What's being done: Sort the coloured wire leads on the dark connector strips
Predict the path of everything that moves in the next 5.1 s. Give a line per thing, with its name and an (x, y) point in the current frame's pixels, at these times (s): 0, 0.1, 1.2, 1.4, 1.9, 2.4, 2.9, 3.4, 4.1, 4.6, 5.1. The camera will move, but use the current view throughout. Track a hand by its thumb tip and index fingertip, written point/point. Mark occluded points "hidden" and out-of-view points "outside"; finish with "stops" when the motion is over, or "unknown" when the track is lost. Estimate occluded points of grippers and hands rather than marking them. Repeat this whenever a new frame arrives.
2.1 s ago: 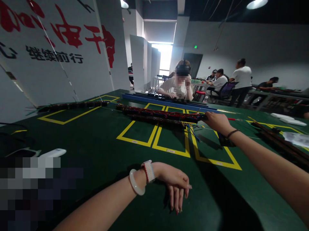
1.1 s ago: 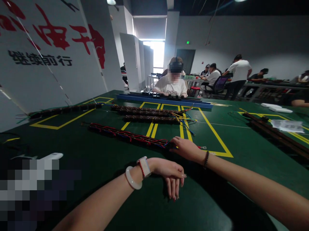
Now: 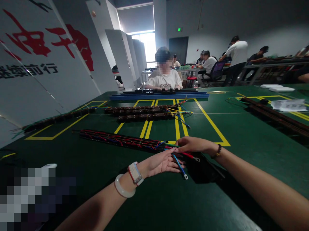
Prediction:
dark connector strip with coloured wire leads and black end housing: (130, 141) (130, 142) (127, 142) (126, 142) (125, 143) stops
left hand: (174, 148)/(182, 157) (171, 145)/(182, 155) (171, 145)/(184, 155) (172, 147)/(183, 152) (172, 149)/(179, 153) (173, 150)/(177, 155) (174, 149)/(181, 155) stops

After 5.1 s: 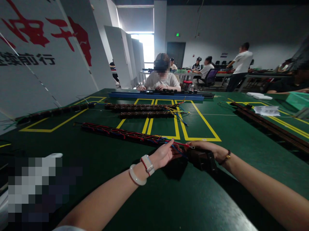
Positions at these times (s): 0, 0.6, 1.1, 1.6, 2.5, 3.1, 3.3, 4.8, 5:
left hand: (174, 140)/(180, 146) (178, 149)/(182, 147) (179, 148)/(182, 148) (179, 149)/(181, 147) (177, 142)/(181, 147) (176, 144)/(182, 147) (177, 145)/(182, 147) stops
right hand: (188, 147)/(187, 152) (188, 149)/(187, 152) (188, 148)/(186, 149) (191, 144)/(190, 147) (185, 153)/(187, 150) (180, 149)/(187, 152) (178, 153)/(186, 153) unknown

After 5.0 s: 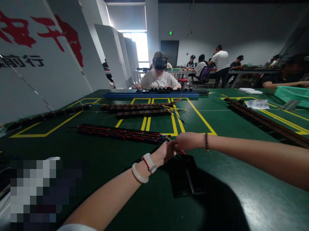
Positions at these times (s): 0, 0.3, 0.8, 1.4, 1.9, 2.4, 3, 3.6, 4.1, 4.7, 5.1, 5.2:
left hand: (177, 141)/(181, 143) (177, 141)/(183, 142) (177, 139)/(183, 137) (180, 143)/(184, 147) (179, 143)/(182, 146) (177, 142)/(179, 146) (176, 139)/(180, 145) (175, 139)/(179, 145) (173, 140)/(176, 145) (174, 138)/(177, 143) (176, 139)/(179, 142) (176, 138)/(180, 143)
right hand: (175, 146)/(182, 149) (175, 144)/(179, 152) (179, 146)/(177, 150) (175, 149)/(180, 154) (180, 147)/(189, 149) (177, 159)/(180, 157) (185, 140)/(184, 146) (183, 141)/(187, 145) (182, 129)/(182, 131) (179, 127)/(177, 128) (177, 147)/(179, 142) (179, 156)/(176, 145)

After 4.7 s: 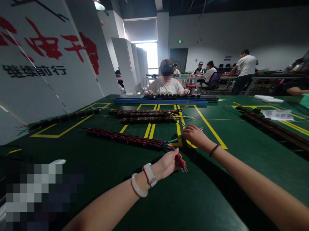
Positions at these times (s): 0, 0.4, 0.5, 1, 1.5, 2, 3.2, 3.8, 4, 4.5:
left hand: (177, 149)/(181, 156) (180, 151)/(183, 155) (180, 150)/(184, 156) (180, 150)/(186, 155) (179, 153)/(182, 157) (182, 155)/(183, 157) (178, 151)/(181, 156) (174, 158)/(167, 164) (176, 159)/(165, 164) (177, 154)/(179, 163)
right hand: (184, 137)/(182, 138) (180, 161)/(183, 155) (182, 171)/(180, 158) (187, 159)/(184, 156) (181, 139)/(182, 140) (148, 135)/(151, 137) (181, 144)/(175, 138) stops

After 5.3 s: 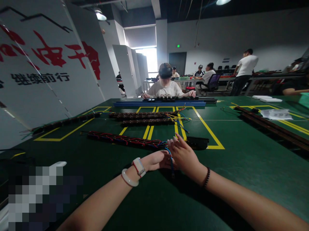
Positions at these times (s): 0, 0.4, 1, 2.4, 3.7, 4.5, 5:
left hand: (173, 155)/(176, 159) (172, 153)/(178, 157) (173, 150)/(180, 156) (174, 146)/(182, 147) (171, 143)/(183, 145) (174, 146)/(181, 149) (175, 144)/(182, 144)
right hand: (171, 153)/(167, 143) (178, 154)/(174, 149) (173, 147)/(175, 148) (173, 147)/(170, 144) (171, 138)/(176, 143) (172, 152)/(178, 156) unknown

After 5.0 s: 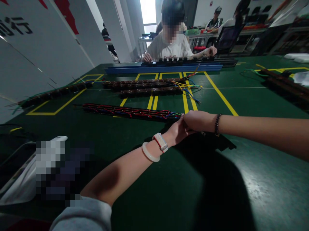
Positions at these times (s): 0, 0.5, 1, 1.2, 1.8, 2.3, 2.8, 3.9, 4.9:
left hand: (186, 116)/(195, 116) (186, 117)/(194, 122) (185, 117)/(191, 120) (186, 119)/(190, 122) (183, 119)/(188, 125) (185, 118)/(190, 124) (186, 118)/(190, 125) (186, 122)/(189, 125) (185, 124)/(181, 133)

